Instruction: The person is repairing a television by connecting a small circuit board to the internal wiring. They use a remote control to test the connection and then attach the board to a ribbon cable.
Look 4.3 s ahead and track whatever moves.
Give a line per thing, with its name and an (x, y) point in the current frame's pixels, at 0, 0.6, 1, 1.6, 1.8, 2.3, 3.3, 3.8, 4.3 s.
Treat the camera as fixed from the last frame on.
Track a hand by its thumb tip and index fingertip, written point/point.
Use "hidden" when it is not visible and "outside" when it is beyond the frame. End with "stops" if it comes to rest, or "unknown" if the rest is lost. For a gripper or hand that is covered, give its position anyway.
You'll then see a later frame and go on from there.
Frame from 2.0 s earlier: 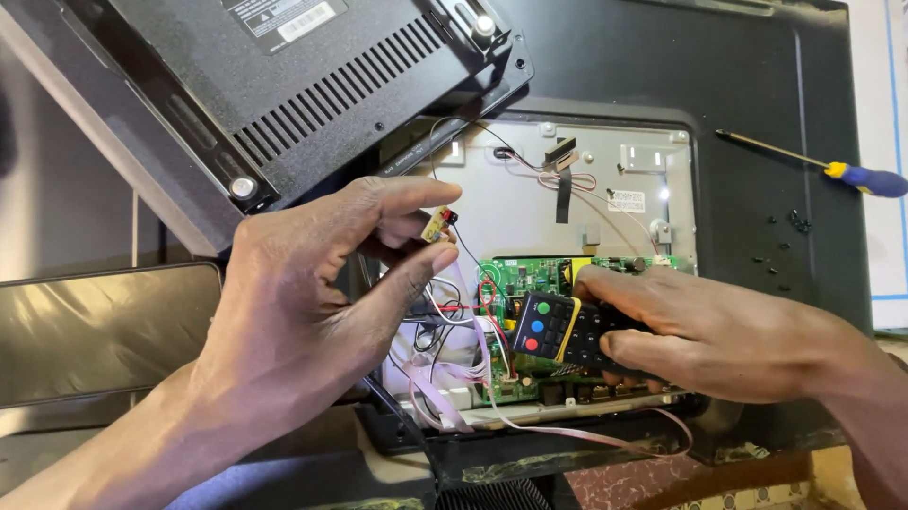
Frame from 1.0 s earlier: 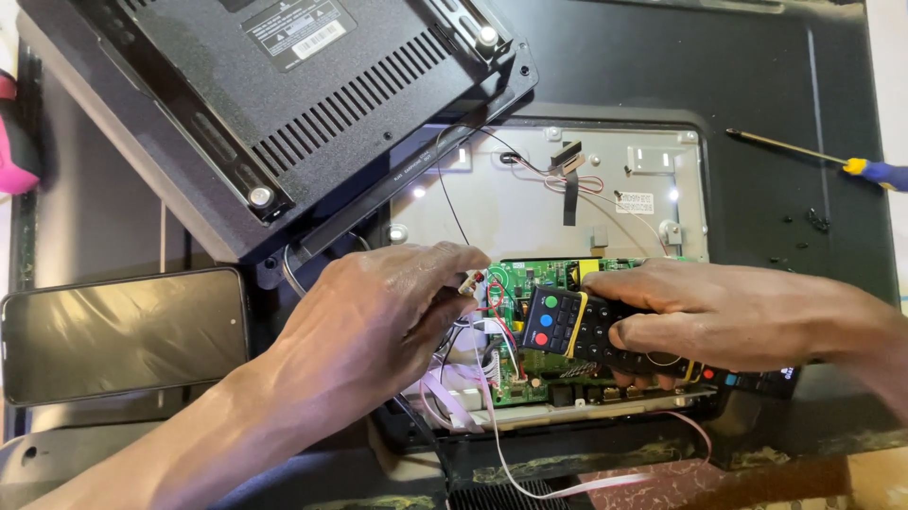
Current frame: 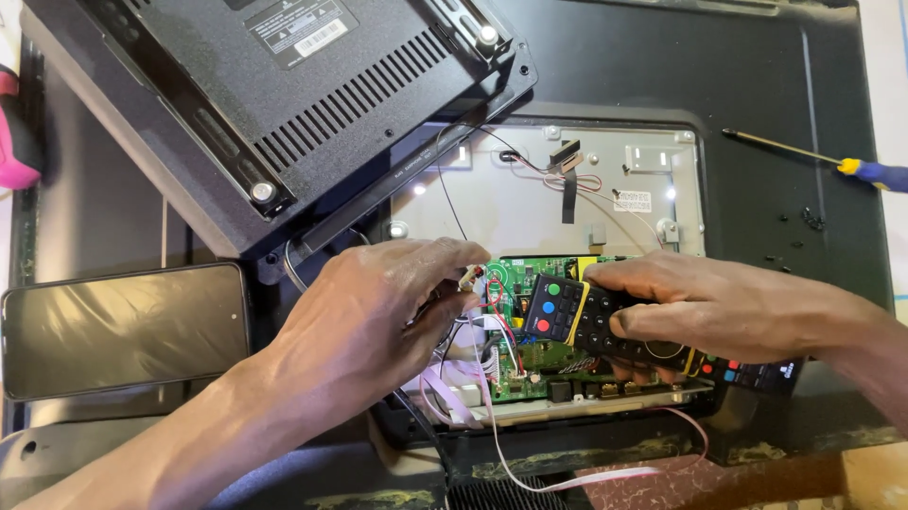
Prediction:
small green sensor board with red light: (470, 276) (476, 280) (476, 282) (476, 279) (475, 279) (472, 280) (471, 281) (462, 276) (421, 265)
pink ribbon cable: (536, 489) (532, 486) (527, 492) (530, 492) (530, 494) (526, 497) (523, 500) (523, 496) (517, 471)
left hand: (477, 296)/(485, 258) (480, 304)/(496, 252) (483, 308)/(495, 255) (481, 305)/(491, 256) (479, 305)/(490, 255) (476, 309)/(486, 253) (472, 304)/(486, 259) (460, 298)/(483, 271) (395, 294)/(431, 234)
right hand: (619, 320)/(590, 273) (636, 314)/(593, 270) (612, 301)/(593, 280) (610, 301)/(586, 282) (615, 298)/(589, 276) (613, 300)/(592, 279) (618, 297)/(595, 273) (614, 297)/(594, 274) (603, 283)/(584, 280)

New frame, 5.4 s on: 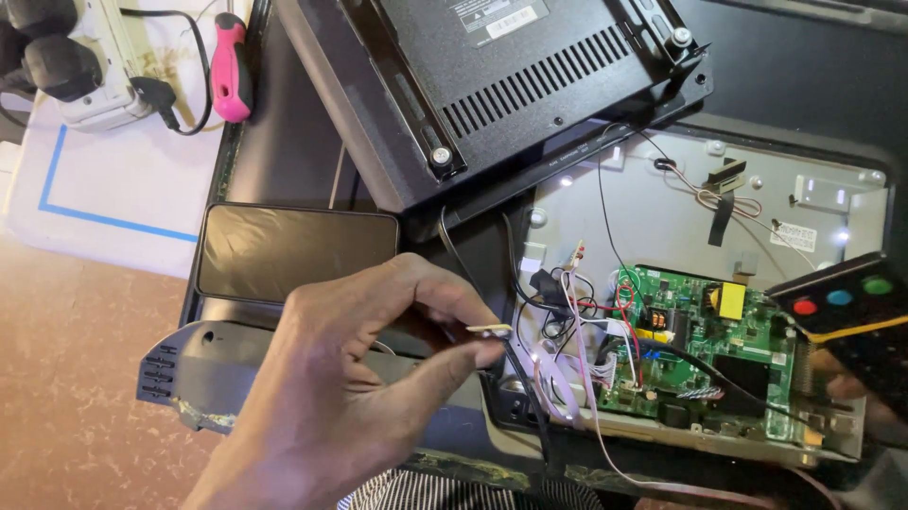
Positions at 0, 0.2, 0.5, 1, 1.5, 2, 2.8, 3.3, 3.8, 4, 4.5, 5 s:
black remote control: (841, 327) (852, 314) (860, 278) (880, 249) (771, 192) (843, 195) stops
small green and tan circuit board: (490, 330) (568, 343) (608, 380) (618, 370) (563, 316) (595, 330) (608, 338) (608, 336) (613, 344) (610, 344) (506, 273) (505, 296)
pink ribbon cable: (638, 483) (638, 483) (638, 483) (638, 483) (638, 483) (638, 483) (638, 483) (638, 483) (638, 483) (638, 483) (638, 483) (809, 457)
left hand: (500, 345)/(485, 335) (577, 373)/(563, 334) (618, 413)/(608, 365) (625, 404)/(617, 353) (570, 334)/(565, 304) (597, 358)/(595, 306) (589, 331)/(601, 358) (587, 338)/(611, 342) (585, 352)/(624, 337) (595, 353)/(617, 337) (474, 277)/(503, 273) (477, 295)/(465, 317)

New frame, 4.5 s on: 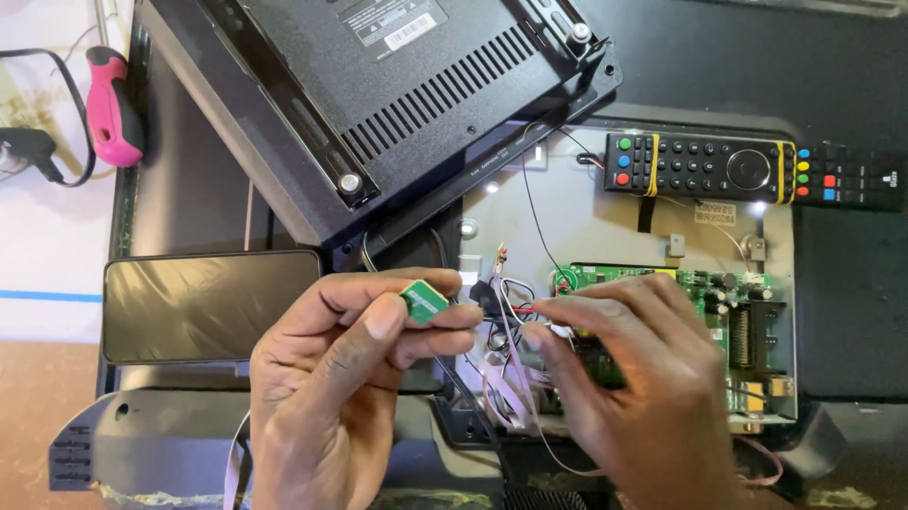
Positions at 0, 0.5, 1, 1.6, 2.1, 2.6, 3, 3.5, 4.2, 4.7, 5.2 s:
small green sensor board with red light: (499, 259) (490, 264) (514, 372) (544, 411) (552, 420) (569, 420) hidden hidden (405, 300) stops
small green and tan circuit board: (423, 300) (423, 326) (467, 354) hidden hidden hidden (473, 352) (454, 356) (514, 358) (511, 358) (488, 347)
pink ribbon cable: (579, 473) (744, 447) (590, 508) outside (803, 495) (794, 459) (622, 404) (601, 496) outside (584, 488) (584, 489)
left hand: (388, 311)/(422, 299) (391, 331)/(383, 355) (502, 358)/(516, 330) (521, 419)/(542, 390) (543, 415)/(541, 413) (556, 415)/(554, 423) (435, 376)/(481, 321) (485, 356)/(492, 255) (505, 359)/(513, 262) (494, 370)/(502, 345) (497, 375)/(490, 306)
right hand: (528, 329)/(537, 300) (518, 315)/(521, 293) (527, 395)/(510, 366) (558, 416)/(554, 402) (567, 430)/(576, 410) (585, 441)/(594, 407) (638, 424)/(620, 386) (568, 421)/(581, 389) (533, 399)/(549, 382) (545, 374)/(557, 359) (595, 380)/(566, 364)

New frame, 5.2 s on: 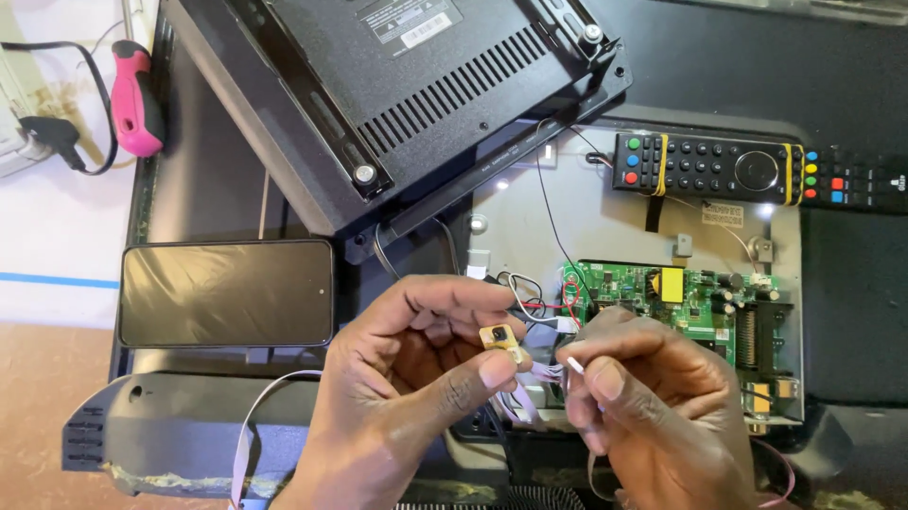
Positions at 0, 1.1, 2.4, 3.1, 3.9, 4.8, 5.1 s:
small green and tan circuit board: (499, 340) (527, 347) (542, 389) (496, 401) (495, 385) (511, 372) (516, 392)
pink ribbon cable: (594, 479) (590, 457) (593, 466) (738, 495) (569, 477) (568, 472) (740, 449)
left hand: (509, 366)/(502, 300) (521, 372)/(524, 323) (549, 400)/(552, 371) (499, 421)/(503, 371) (498, 403)/(508, 355) (498, 379)/(500, 358) (506, 404)/(497, 366)
right hand: (605, 375)/(575, 361) (557, 371)/(566, 379) (562, 403)/(575, 403) (518, 420)/(523, 418) (513, 400)/(521, 404) (526, 394)/(545, 362) (524, 429)/(545, 389)

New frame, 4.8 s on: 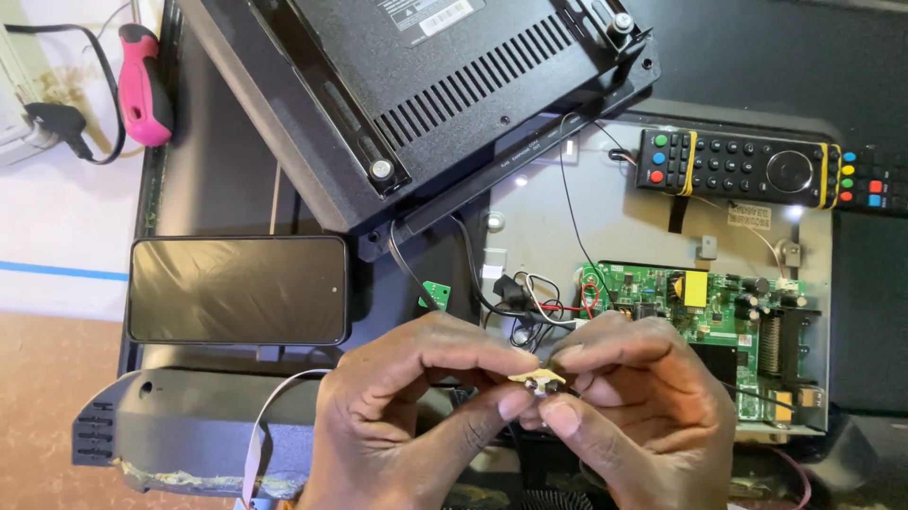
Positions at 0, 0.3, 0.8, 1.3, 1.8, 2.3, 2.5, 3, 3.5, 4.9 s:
small green and tan circuit board: (538, 380) (545, 402) (541, 430) (539, 435) (543, 396) (541, 394) (525, 375) (321, 363) (228, 360) (480, 321)
pink ribbon cable: (596, 484) (796, 475) (569, 413) (567, 422) (594, 508) (589, 481) (559, 412) (551, 427) (548, 430) (635, 495)
left hand: (527, 388)/(529, 367) (536, 416)/(528, 376) (520, 425)/(532, 405) (519, 435)/(527, 416) (527, 418)/(522, 390) (538, 420)/(546, 353) (512, 397)/(519, 342) (301, 385)/(297, 327) (214, 380)/(258, 372) (469, 299)/(451, 311)
right hand: (551, 401)/(571, 368) (550, 440)/(576, 400) (563, 432)/(605, 404) (566, 440)/(605, 413) (570, 426)/(594, 381) (572, 414)/(577, 371) (541, 437)/(564, 336) outside/(696, 429) (826, 463)/(809, 419) (694, 436)/(678, 391)

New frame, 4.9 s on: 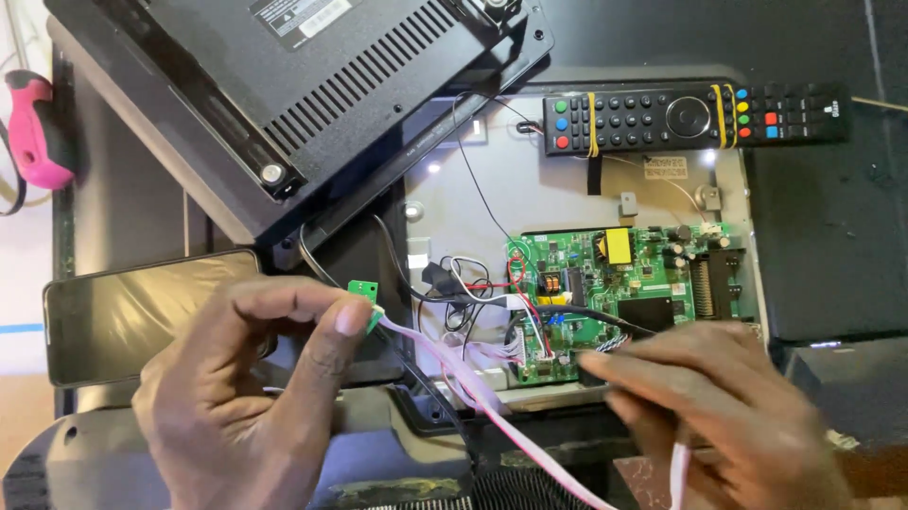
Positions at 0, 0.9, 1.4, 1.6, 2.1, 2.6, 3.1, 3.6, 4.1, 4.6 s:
small green and tan circuit board: (370, 316) (369, 315) (367, 315) (389, 337) (353, 318) (317, 299) stops
pink ribbon cable: (546, 465) (481, 453) (488, 446) (494, 446) (521, 437) (574, 436) (583, 432) (578, 427) (561, 438) (508, 459)
left hand: (355, 296)/(338, 310) (369, 307)/(378, 295) (368, 307)/(378, 292) (376, 310)/(379, 290) (405, 308)/(392, 274) (526, 354)/(520, 333) (515, 354)/(513, 344) (520, 358)/(525, 365) (535, 381)/(524, 360) (271, 360)/(263, 359)
right hand: (616, 397)/(595, 354) (512, 356)/(512, 341) (523, 384)/(523, 388) (544, 375)/(530, 398) (609, 459)/(593, 431) (603, 441)/(613, 426) (600, 435)/(618, 422) (594, 433)/(608, 421) (603, 440)/(600, 411) (636, 405)/(638, 377)

